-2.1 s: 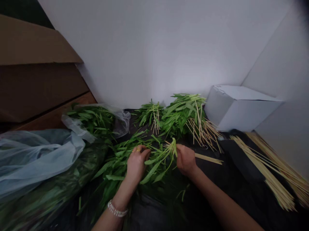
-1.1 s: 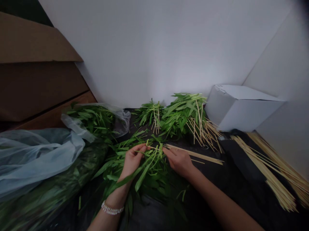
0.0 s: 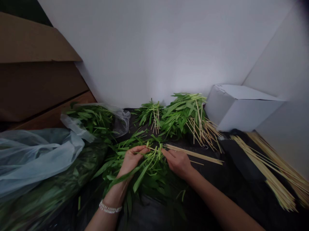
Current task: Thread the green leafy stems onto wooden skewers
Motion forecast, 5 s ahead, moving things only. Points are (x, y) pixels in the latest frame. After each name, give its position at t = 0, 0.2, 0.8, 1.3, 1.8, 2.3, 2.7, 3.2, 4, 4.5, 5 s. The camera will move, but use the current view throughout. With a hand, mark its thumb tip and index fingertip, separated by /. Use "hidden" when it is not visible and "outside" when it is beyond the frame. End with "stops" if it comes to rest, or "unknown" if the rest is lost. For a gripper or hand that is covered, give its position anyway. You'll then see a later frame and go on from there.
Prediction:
wooden skewer threaded with leafy stems: (159, 153) (159, 153) (159, 153) (159, 152) (159, 152) (159, 152) (159, 152) (158, 153) (180, 143) (172, 147) (168, 149)
green leafy stem: (131, 173) (131, 173) (134, 173) (144, 165) (144, 166) (144, 166) (144, 166) (144, 166) (166, 155) (159, 160) (155, 162)
left hand: (149, 149)/(148, 147) (150, 150)/(149, 149) (148, 150)/(145, 151) (153, 153)/(154, 152) (146, 147)/(147, 144) (146, 148)/(146, 145) (148, 148)/(147, 146) (149, 149)/(147, 148) (133, 143)/(137, 139) (147, 152)/(152, 150) (145, 147)/(144, 144)
right hand: (168, 155)/(161, 149) (168, 156)/(160, 150) (168, 154)/(162, 150) (168, 153)/(162, 149) (168, 154)/(162, 150) (168, 154)/(162, 150) (167, 155)/(162, 150) (167, 155)/(161, 151) (187, 144)/(182, 141) (180, 149)/(174, 146) (175, 152)/(169, 150)

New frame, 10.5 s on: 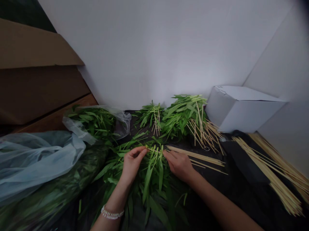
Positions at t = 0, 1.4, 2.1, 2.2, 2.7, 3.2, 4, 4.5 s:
wooden skewer threaded with leafy stems: (159, 155) (159, 157) (157, 126) (158, 125) (158, 125) (155, 131) (156, 113) (158, 117)
green leafy stem: (144, 164) (145, 167) (137, 124) (141, 120) (141, 121) (134, 127) hidden hidden
left hand: (148, 150)/(147, 148) (152, 153)/(150, 152) (133, 147)/(126, 137) (137, 147)/(129, 136) (136, 147)/(138, 146) (168, 148)/(171, 147) (160, 119)/(160, 119) (152, 136)/(152, 136)
right hand: (169, 157)/(162, 152) (168, 158)/(161, 154) (174, 147)/(170, 148) (175, 147)/(170, 147) (175, 148)/(171, 147) (170, 154)/(165, 151) (170, 151)/(167, 142) (176, 149)/(176, 151)

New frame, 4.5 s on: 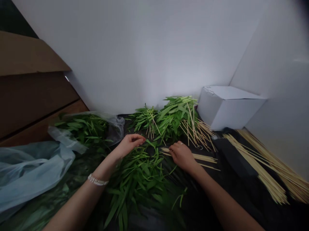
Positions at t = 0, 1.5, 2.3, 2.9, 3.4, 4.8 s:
wooden skewer: (190, 162) (191, 158) (178, 158) (177, 167) (177, 166) (175, 169)
green leafy stem: (141, 168) (141, 171) (148, 173) stops
left hand: (145, 140)/(146, 140) (145, 154)/(146, 152) (150, 159)/(150, 156) (148, 157)/(149, 154) stops
right hand: (171, 151)/(171, 153) (177, 155)/(175, 156) (168, 154)/(163, 151) (165, 160)/(156, 154) (165, 161)/(156, 155) (163, 163)/(156, 156)

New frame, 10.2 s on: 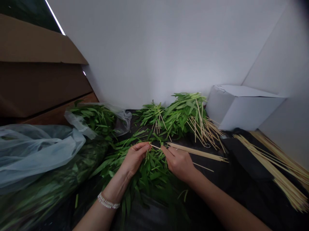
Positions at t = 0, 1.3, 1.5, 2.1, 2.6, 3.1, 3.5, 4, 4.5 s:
wooden skewer: (181, 157) (176, 159) (173, 156) (179, 143) (178, 145) (174, 151) stops
green leafy stem: (147, 164) (151, 167) (150, 166) (161, 159) (164, 161) (157, 164) stops
left hand: (151, 146)/(150, 144) (159, 152)/(158, 150) (156, 150)/(156, 148) (146, 141)/(150, 140) (150, 152)/(156, 150) (146, 145)/(148, 141) (147, 142)/(147, 138) (148, 143)/(148, 140) (148, 143)/(149, 141)
right hand: (167, 154)/(162, 146) (165, 155)/(160, 149) (165, 155)/(161, 148) (176, 145)/(171, 143) (175, 146)/(170, 145) (169, 150)/(164, 146) (169, 152)/(162, 145) stops

